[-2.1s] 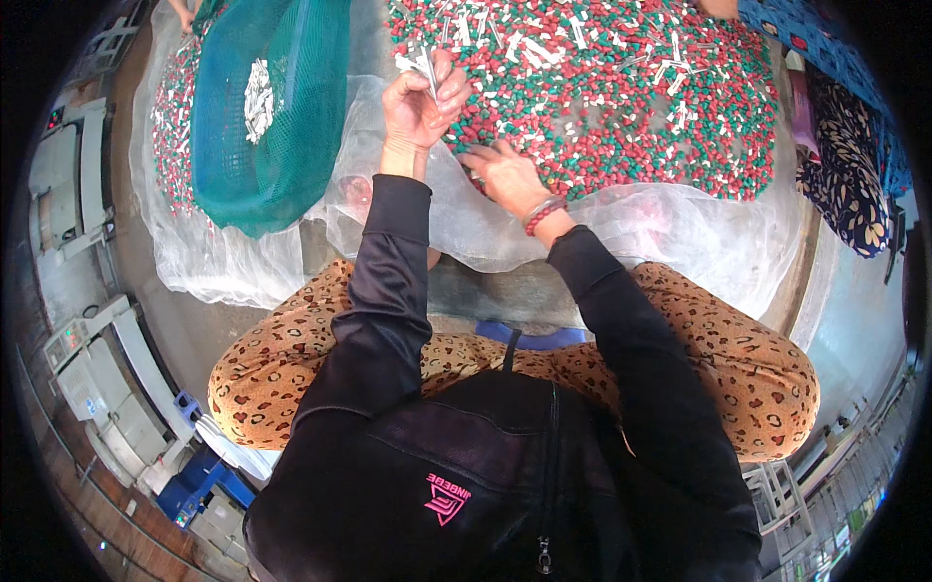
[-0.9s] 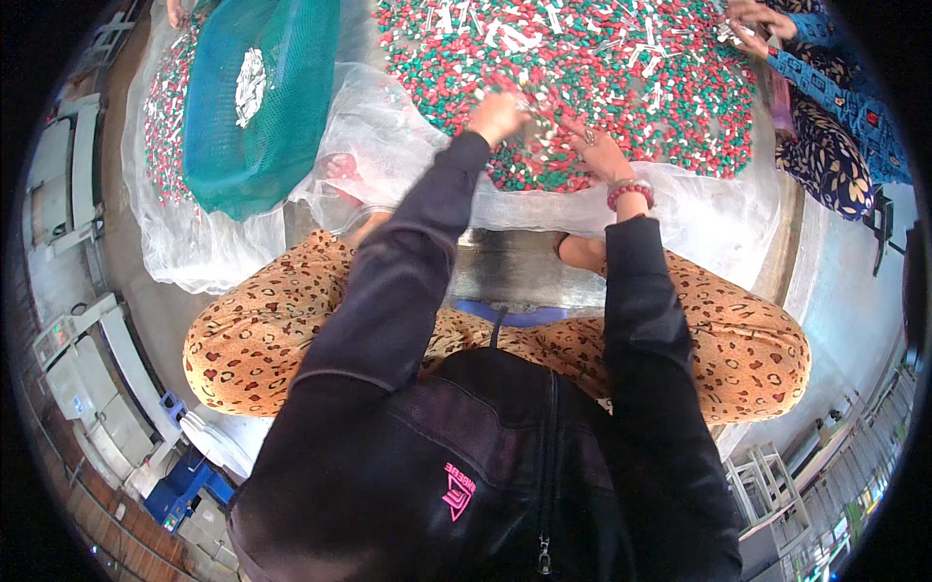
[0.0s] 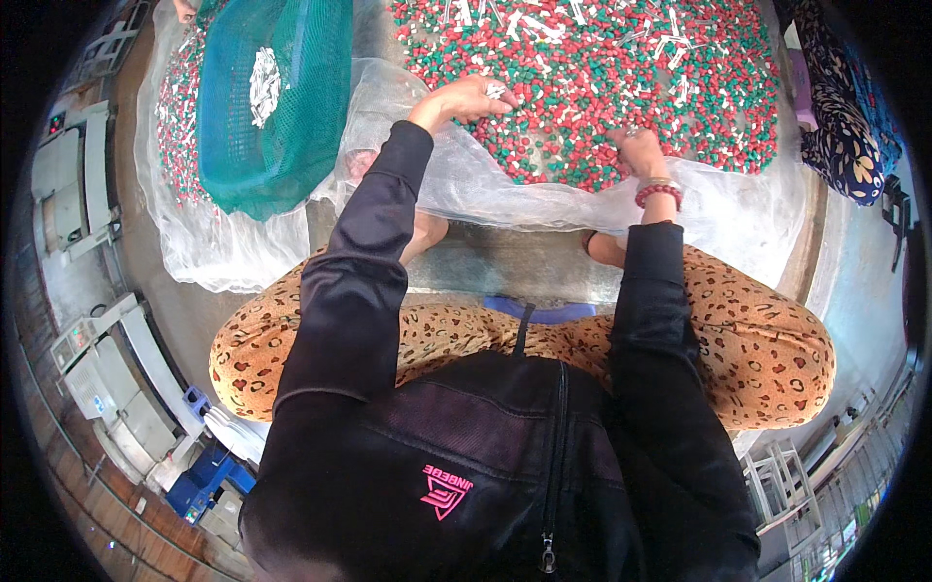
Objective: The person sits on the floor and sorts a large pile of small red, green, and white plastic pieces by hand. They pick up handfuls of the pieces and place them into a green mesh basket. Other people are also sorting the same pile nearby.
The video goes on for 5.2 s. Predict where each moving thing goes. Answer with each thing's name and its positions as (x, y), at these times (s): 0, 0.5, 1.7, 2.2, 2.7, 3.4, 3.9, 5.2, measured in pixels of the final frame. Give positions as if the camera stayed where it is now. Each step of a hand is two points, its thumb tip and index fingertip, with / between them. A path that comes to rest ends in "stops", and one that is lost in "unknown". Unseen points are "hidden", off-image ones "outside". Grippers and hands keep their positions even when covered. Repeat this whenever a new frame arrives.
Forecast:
bunch of silver metal strips: (495, 90) (496, 37) (538, 94) (475, 83) hidden hidden hidden hidden
bunch of silver metal strips: hidden hidden (615, 115) (600, 92) (557, 104) (626, 110) (638, 107) hidden
left hand: (505, 117)/(504, 111) (519, 48)/(499, 53) (547, 106)/(524, 101) (487, 72)/(499, 76) (516, 109)/(508, 102) (543, 114)/(547, 104) (545, 118)/(541, 114) (276, 71)/(328, 24)
right hand: (608, 134)/(612, 146) (589, 25)/(593, 38) (619, 96)/(614, 106) (573, 91)/(583, 103) (556, 116)/(566, 110) (635, 84)/(623, 82) (681, 96)/(632, 77) (551, 18)/(561, 3)

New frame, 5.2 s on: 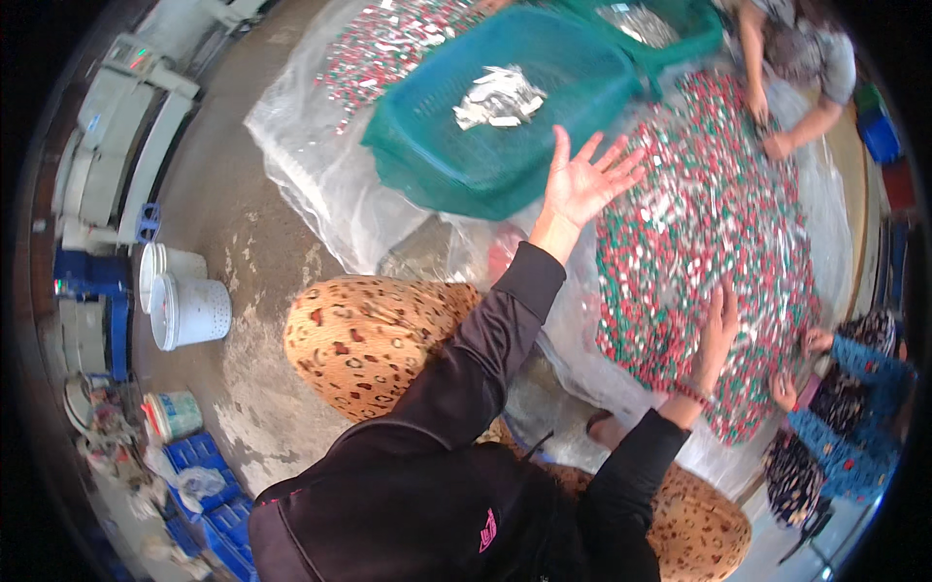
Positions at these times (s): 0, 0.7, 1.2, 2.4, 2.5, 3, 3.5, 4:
bunch of silver metal strips: hidden hidden (669, 287) (632, 290) (645, 289) (605, 273) (636, 261) (616, 281)
left hand: (557, 127)/(605, 133) (643, 228)/(658, 186) (667, 307)/(675, 283) (646, 283)/(646, 283) (659, 271)/(655, 284) (601, 284)/(596, 272) (647, 249)/(644, 256) (619, 281)/(609, 270)
right hand: (720, 285)/(727, 274) (670, 292)/(714, 270) (647, 310)/(670, 292) (629, 320)/(634, 319) (639, 317)/(643, 317) (657, 323)/(654, 324) (689, 333)/(686, 334) (686, 324)/(677, 327)

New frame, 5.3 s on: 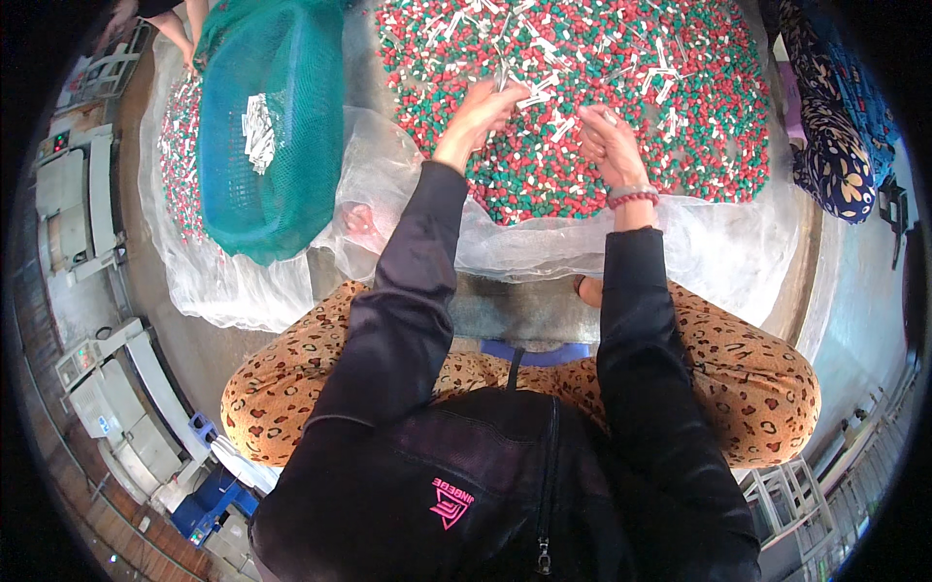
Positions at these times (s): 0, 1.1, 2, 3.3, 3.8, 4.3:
bunch of silver metal strips: (504, 81) (480, 117) hidden hidden hidden hidden
left hand: (520, 95)/(517, 98) (438, 102)/(453, 99) (519, 95)/(543, 77) (499, 101)/(505, 89) (518, 124)/(507, 116) (513, 102)/(509, 97)
right hand: (583, 120)/(581, 113) (513, 113)/(513, 81) (560, 93)/(569, 54) (574, 149)/(581, 129) (563, 124)/(566, 119) (540, 137)/(548, 131)

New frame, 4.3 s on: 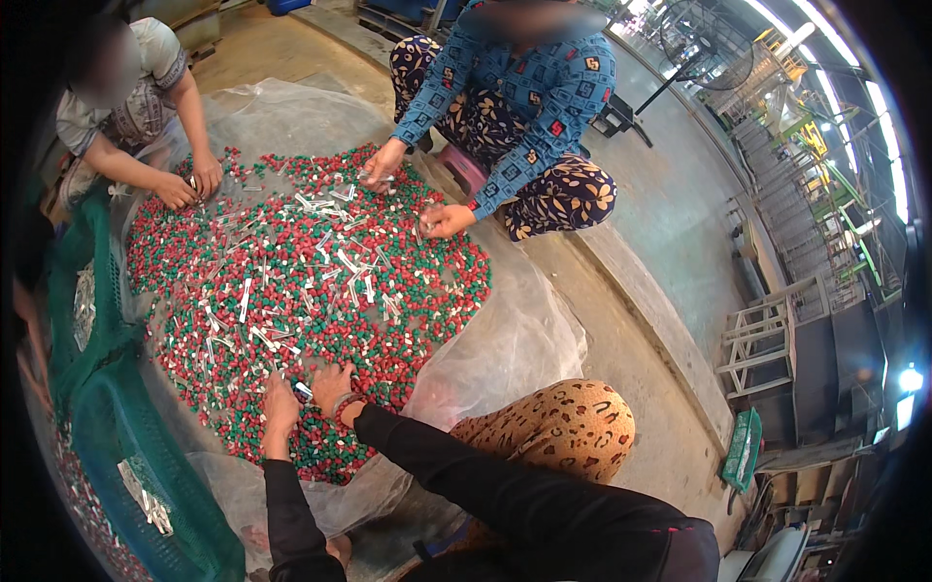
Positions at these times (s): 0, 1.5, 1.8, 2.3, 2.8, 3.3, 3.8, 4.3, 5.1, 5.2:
bunch of silver metal strips: hidden (304, 428) (305, 416) (132, 489) hidden hidden hidden hidden hidden hidden
bunch of silver metal strips: hidden hidden hidden hidden hidden hidden (298, 381) (305, 401) (297, 415) (296, 412)
left hand: (291, 380)/(287, 376) (285, 415)/(298, 403) (268, 416)/(301, 387) (145, 493)/(128, 453) (257, 366)/(234, 351) (254, 376)/(220, 336) (328, 406)/(300, 369) (314, 415)/(296, 406) (309, 423)/(302, 412) (311, 417)/(309, 406)
right hand: (328, 390)/(330, 381) (329, 394)/(327, 385) (311, 414)/(301, 391) (300, 389)/(286, 358) (342, 324)/(350, 262) (328, 350)/(324, 297) (332, 397)/(311, 366) (345, 402)/(330, 386) (341, 383)/(336, 366) (347, 371)/(342, 358)

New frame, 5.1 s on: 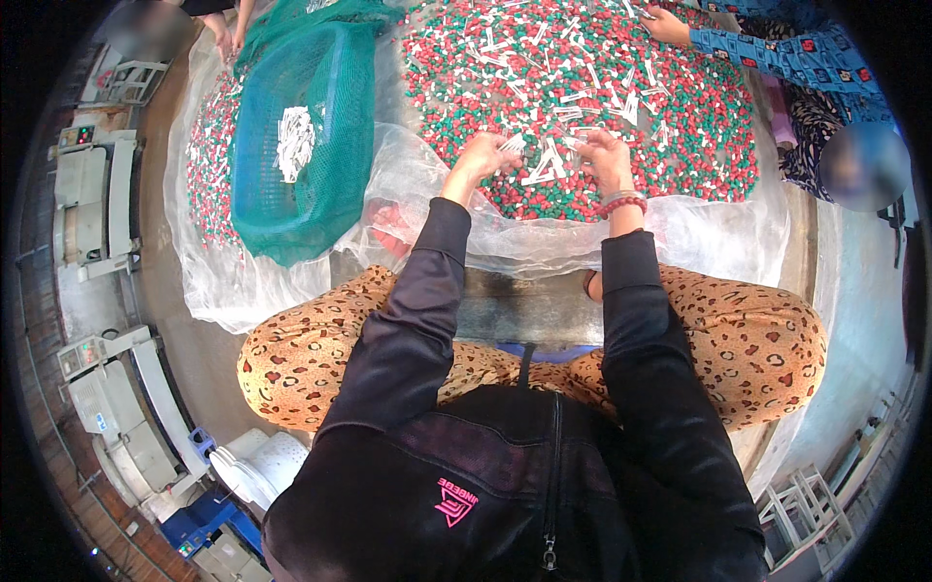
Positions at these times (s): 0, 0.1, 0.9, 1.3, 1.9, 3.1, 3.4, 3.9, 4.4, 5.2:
bunch of silver metal strips: (511, 145) (518, 137) (532, 146) (508, 119) hidden (517, 95) (551, 124) (538, 130) (523, 137) (502, 144)
bunch of silver metal strips: hidden hidden hidden hidden hidden (639, 126) (660, 138) (634, 140) (612, 142) (574, 142)
left hand: (518, 158)/(516, 149) (529, 149)/(532, 143) (543, 154)/(525, 152) (495, 105)/(519, 100) (553, 134)/(531, 141) (545, 100)/(523, 115) (558, 133)/(535, 132) (555, 138)/(539, 129) (528, 146)/(528, 140) (505, 156)/(487, 153)
right hand: (576, 147)/(581, 133) (589, 142)/(591, 130) (566, 157)/(581, 148) (568, 151)/(565, 149) (596, 136)/(596, 130) (654, 117)/(646, 124) (671, 124)/(662, 126) (582, 150)/(591, 148) (605, 126)/(600, 134) (567, 143)/(576, 147)

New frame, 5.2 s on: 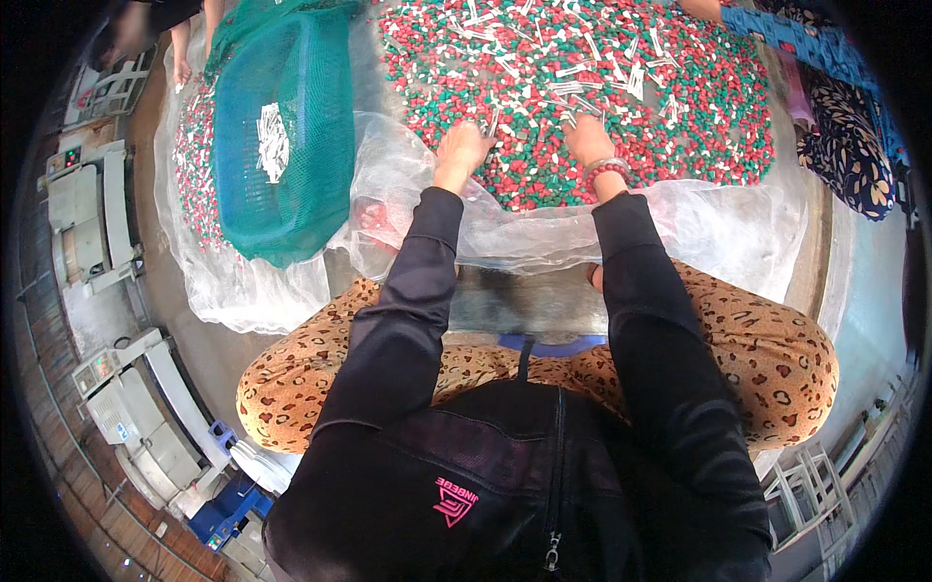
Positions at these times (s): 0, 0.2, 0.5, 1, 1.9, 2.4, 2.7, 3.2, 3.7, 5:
bunch of silver metal strips: (491, 125) (471, 119) (467, 101) (491, 121) (526, 82) (542, 108) (529, 146) (503, 135) (260, 135) hidden
bunch of silver metal strips: (571, 118) (595, 123) (589, 69) (555, 125) (602, 139) (604, 142) (585, 153) hidden hidden hidden
left hand: (495, 139)/(476, 135) (478, 107)/(480, 109) (487, 102)/(487, 109) (500, 130)/(484, 121) (545, 90)/(541, 95) (556, 121)/(543, 118) (513, 121)/(527, 120) (487, 123)/(520, 111) (251, 132)/(255, 106) (535, 124)/(518, 124)
right hand: (562, 120)/(573, 123) (595, 111)/(586, 114) (573, 76)/(569, 76) (549, 137)/(561, 129) (601, 132)/(592, 133) (603, 129)/(589, 125) (586, 124)/(579, 122) (499, 151)/(505, 100) (602, 73)/(630, 36) (558, 154)/(551, 147)

